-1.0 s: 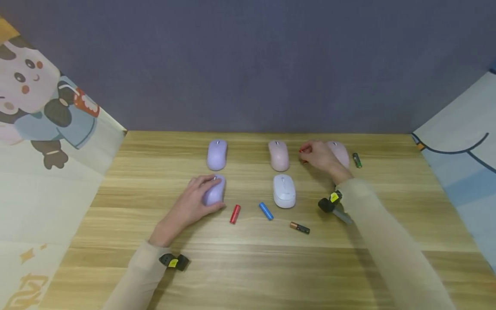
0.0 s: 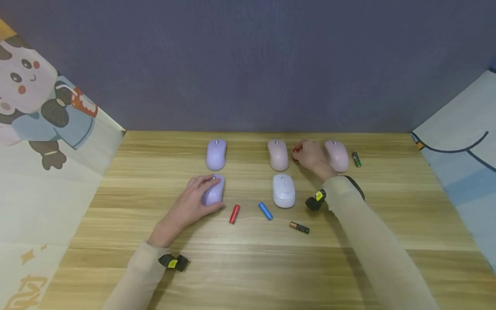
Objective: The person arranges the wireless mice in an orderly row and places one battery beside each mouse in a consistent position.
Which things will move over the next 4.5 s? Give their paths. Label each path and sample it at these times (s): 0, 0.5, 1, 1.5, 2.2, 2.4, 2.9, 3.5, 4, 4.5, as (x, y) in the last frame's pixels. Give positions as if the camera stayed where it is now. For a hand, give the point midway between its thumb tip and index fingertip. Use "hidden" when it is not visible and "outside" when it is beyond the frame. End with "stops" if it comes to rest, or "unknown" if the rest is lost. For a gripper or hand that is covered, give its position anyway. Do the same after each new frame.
right hand: (298, 151) (297, 151) (297, 151) (297, 151) (300, 159) (302, 163) (308, 172) (325, 175) (345, 185) (352, 191)

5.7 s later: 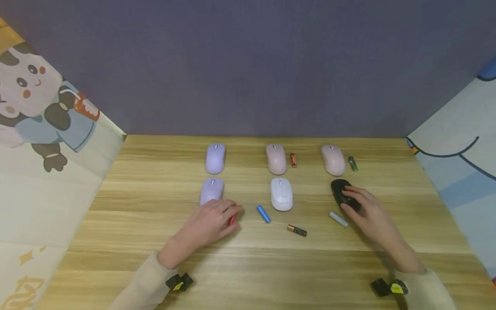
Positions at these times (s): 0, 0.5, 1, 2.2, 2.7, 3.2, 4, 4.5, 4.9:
plain red battery: (233, 219) (233, 217) (234, 215) (235, 198) (234, 176) (239, 163) hidden hidden hidden
left hand: (242, 219) (242, 219) (240, 217) (237, 198) (235, 178) (237, 166) (238, 162) (237, 160) (235, 160)

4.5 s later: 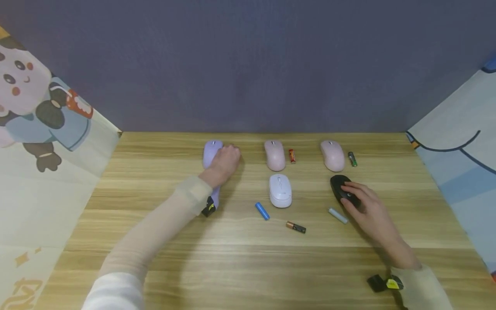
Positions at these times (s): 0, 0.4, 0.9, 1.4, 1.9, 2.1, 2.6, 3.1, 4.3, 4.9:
left hand: (235, 158) (233, 157) (232, 157) (232, 158) (237, 158) (237, 159) (234, 160) (232, 164) (219, 182) (219, 188)

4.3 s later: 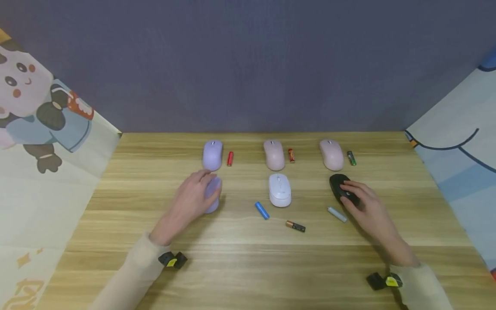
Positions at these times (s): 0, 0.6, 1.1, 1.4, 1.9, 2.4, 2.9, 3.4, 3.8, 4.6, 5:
light grey battery: (337, 214) (337, 214) (337, 214) (337, 214) (337, 214) (338, 214) (336, 213) (337, 212) (350, 200) (366, 188) (365, 189)
right hand: (345, 194) (345, 194) (345, 196) (347, 199) (339, 211) (337, 215) (333, 214) (335, 212) (350, 199) (369, 188) (368, 188)

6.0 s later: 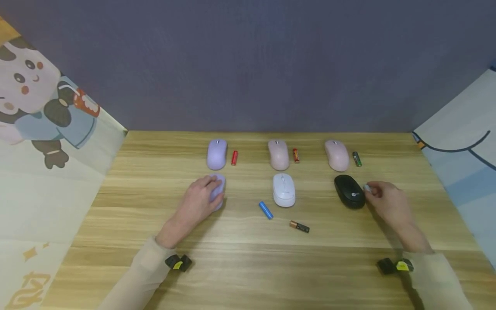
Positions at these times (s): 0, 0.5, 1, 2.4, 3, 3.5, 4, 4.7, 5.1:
right hand: (372, 188) (372, 189) (372, 189) (374, 189) (374, 185) (354, 192) (338, 200) (314, 218) (308, 222)

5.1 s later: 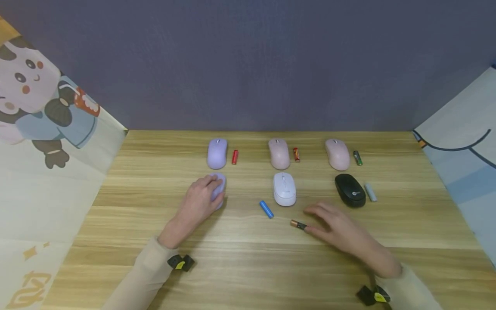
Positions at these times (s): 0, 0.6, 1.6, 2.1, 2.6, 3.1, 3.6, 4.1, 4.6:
black and copper battery: (300, 226) (300, 226) (300, 224) (302, 224) (309, 208) (313, 200) (311, 194) (307, 191) (306, 189)
right hand: (309, 222) (306, 225) (303, 229) (305, 227) (313, 212) (316, 204) (315, 197) (311, 193) (309, 189)

